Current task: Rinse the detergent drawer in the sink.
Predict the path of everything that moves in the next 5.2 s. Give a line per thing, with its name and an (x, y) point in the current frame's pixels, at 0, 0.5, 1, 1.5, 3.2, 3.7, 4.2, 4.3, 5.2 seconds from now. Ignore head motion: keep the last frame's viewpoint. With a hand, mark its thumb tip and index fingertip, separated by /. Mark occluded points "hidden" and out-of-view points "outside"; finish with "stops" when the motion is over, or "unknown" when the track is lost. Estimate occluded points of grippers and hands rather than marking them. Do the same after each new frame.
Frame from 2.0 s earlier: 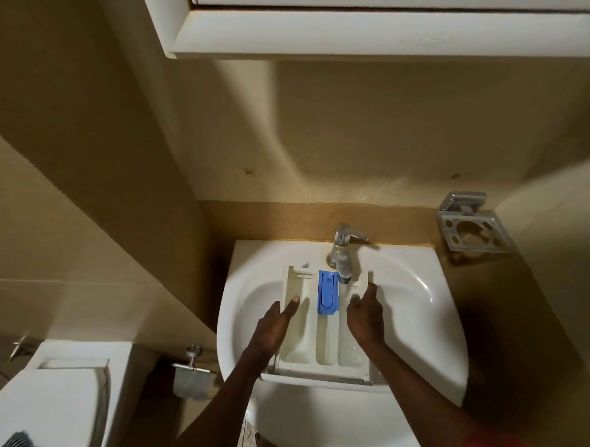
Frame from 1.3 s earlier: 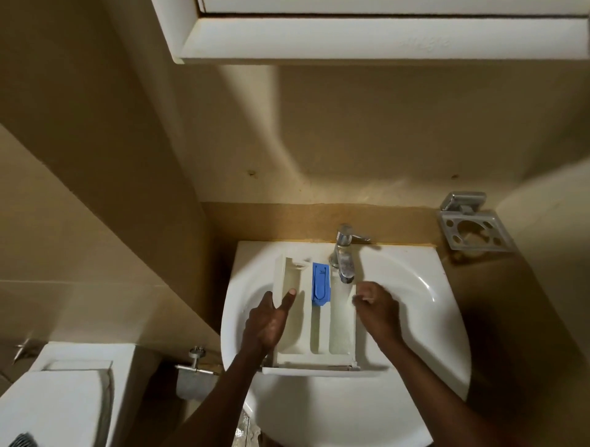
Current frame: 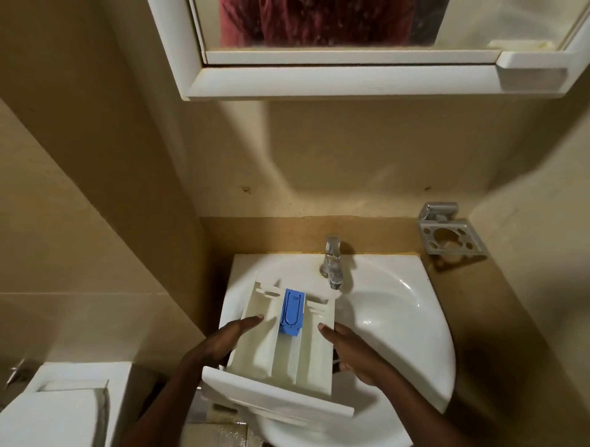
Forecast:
white detergent drawer with blue insert: (286, 348) (284, 306) (303, 290) (309, 289) hidden hidden (326, 263) (333, 255) (270, 352)
left hand: (267, 315)/(266, 324) (265, 297)/(257, 282) (276, 298)/(271, 269) (267, 284)/(262, 265) unknown
right hand: (320, 325)/(313, 324) (316, 270)/(311, 260) (343, 269)/(343, 264) (349, 280)/(345, 291) unknown

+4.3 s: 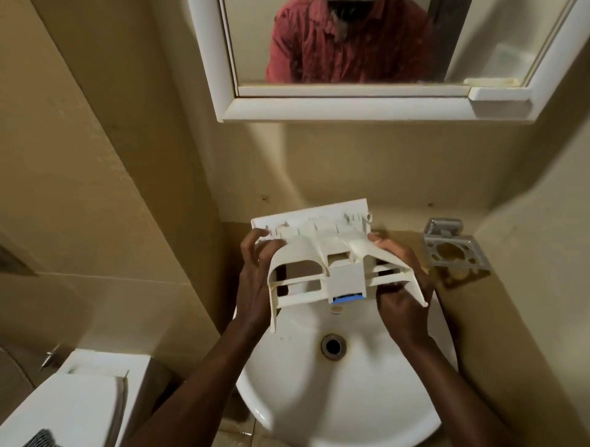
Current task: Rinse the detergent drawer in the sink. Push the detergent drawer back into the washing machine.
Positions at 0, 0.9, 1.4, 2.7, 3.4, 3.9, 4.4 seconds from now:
white detergent drawer with blue insert: (334, 256) (275, 343) (172, 400) outside hidden hidden hidden
left hand: (287, 268)/(285, 244) (233, 345)/(238, 324) (114, 411)/(131, 393) unknown
right hand: (378, 270)/(372, 242) (318, 304)/(300, 294) (213, 371)/(212, 353) outside unknown

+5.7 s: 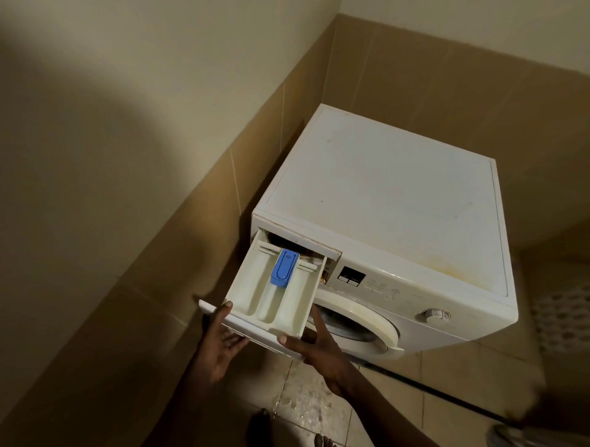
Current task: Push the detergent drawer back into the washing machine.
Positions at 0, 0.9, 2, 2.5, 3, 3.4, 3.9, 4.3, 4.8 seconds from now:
white detergent drawer with blue insert: (272, 295) (278, 285) (284, 268) (286, 259) (292, 252) (296, 255) (295, 252) (295, 252) (285, 270)
left hand: (232, 309)/(228, 305) (240, 290)/(226, 292) (274, 265)/(256, 268) (285, 247)/(276, 252) (292, 226)/(270, 241) (287, 225)/(278, 246) (291, 224)/(283, 245) (306, 229)/(284, 244) (290, 269)/(269, 272)
right hand: (277, 341)/(305, 299) (281, 329)/(307, 289) (302, 290)/(331, 229) (309, 265)/(328, 225) (315, 252)/(330, 225) (326, 227)/(338, 217) (353, 220)/(354, 232) (361, 223)/(359, 218) (349, 224)/(358, 232)

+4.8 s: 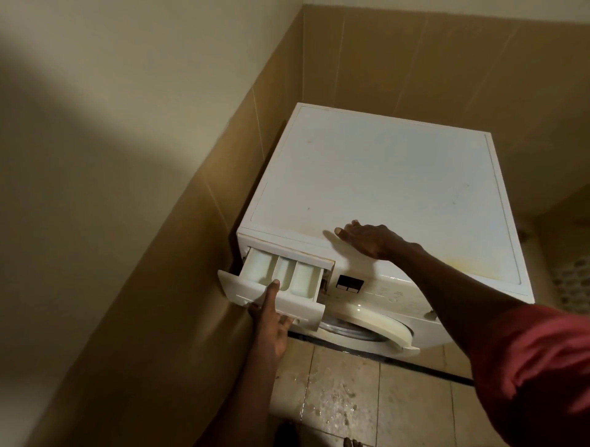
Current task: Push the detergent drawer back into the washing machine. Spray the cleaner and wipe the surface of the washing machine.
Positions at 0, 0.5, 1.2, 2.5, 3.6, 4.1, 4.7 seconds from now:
white detergent drawer with blue insert: (278, 288) (274, 299) (277, 288) (285, 266) stops
left hand: (282, 287)/(263, 290) (274, 316)/(262, 314) (278, 288)/(260, 288) (284, 256)/(289, 274) outside outside outside
right hand: (337, 230)/(350, 234) (332, 242)/(351, 234) (334, 232)/(353, 244) (380, 269)/(383, 257) outside outside outside

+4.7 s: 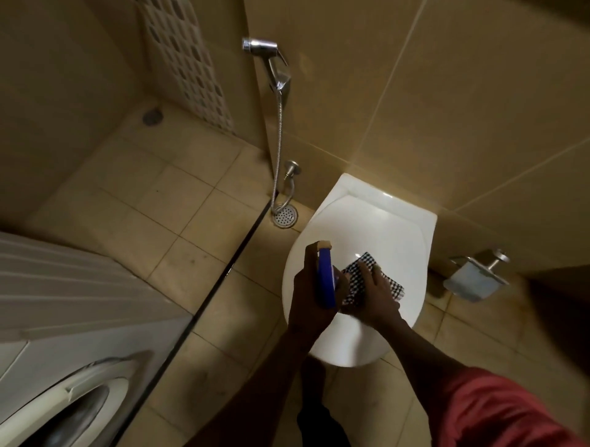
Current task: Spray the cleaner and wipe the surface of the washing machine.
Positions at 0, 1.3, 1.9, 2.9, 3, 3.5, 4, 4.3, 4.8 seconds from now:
clear spray bottle with blue nozzle: (325, 288) outside outside outside outside outside outside outside outside
black and white checkered cloth: (371, 281) (65, 355) outside outside outside outside outside outside outside
left hand: (346, 278)/(324, 260) outside outside outside outside outside outside outside outside
right hand: (336, 313)/(359, 265) outside/(55, 275) outside outside outside outside outside outside outside

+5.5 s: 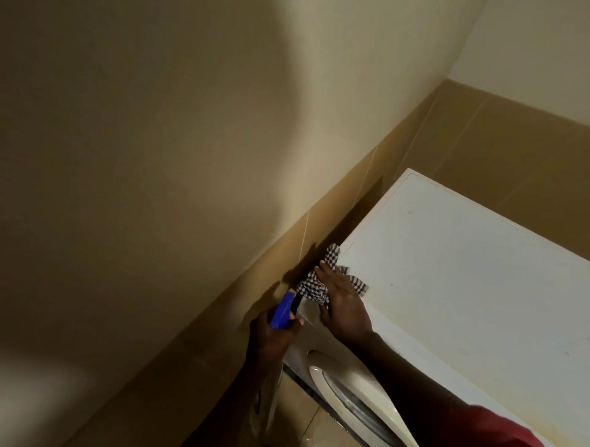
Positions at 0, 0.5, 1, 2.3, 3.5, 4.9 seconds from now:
clear spray bottle with blue nozzle: (273, 364) (268, 356) (278, 374) (379, 397) (288, 370) (346, 395)
black and white checkered cloth: (328, 278) (338, 293) (351, 306) (472, 377) (360, 300) (451, 342)
left hand: (301, 323)/(283, 308) (299, 314)/(281, 301) (310, 338)/(292, 321) (413, 402)/(403, 393) (320, 336)/(305, 322) (385, 380)/(376, 370)
right hand: (320, 304)/(319, 271) (329, 317)/(326, 285) (344, 331)/(337, 297) (451, 399)/(459, 359) (346, 321)/(346, 295) (451, 371)/(453, 331)

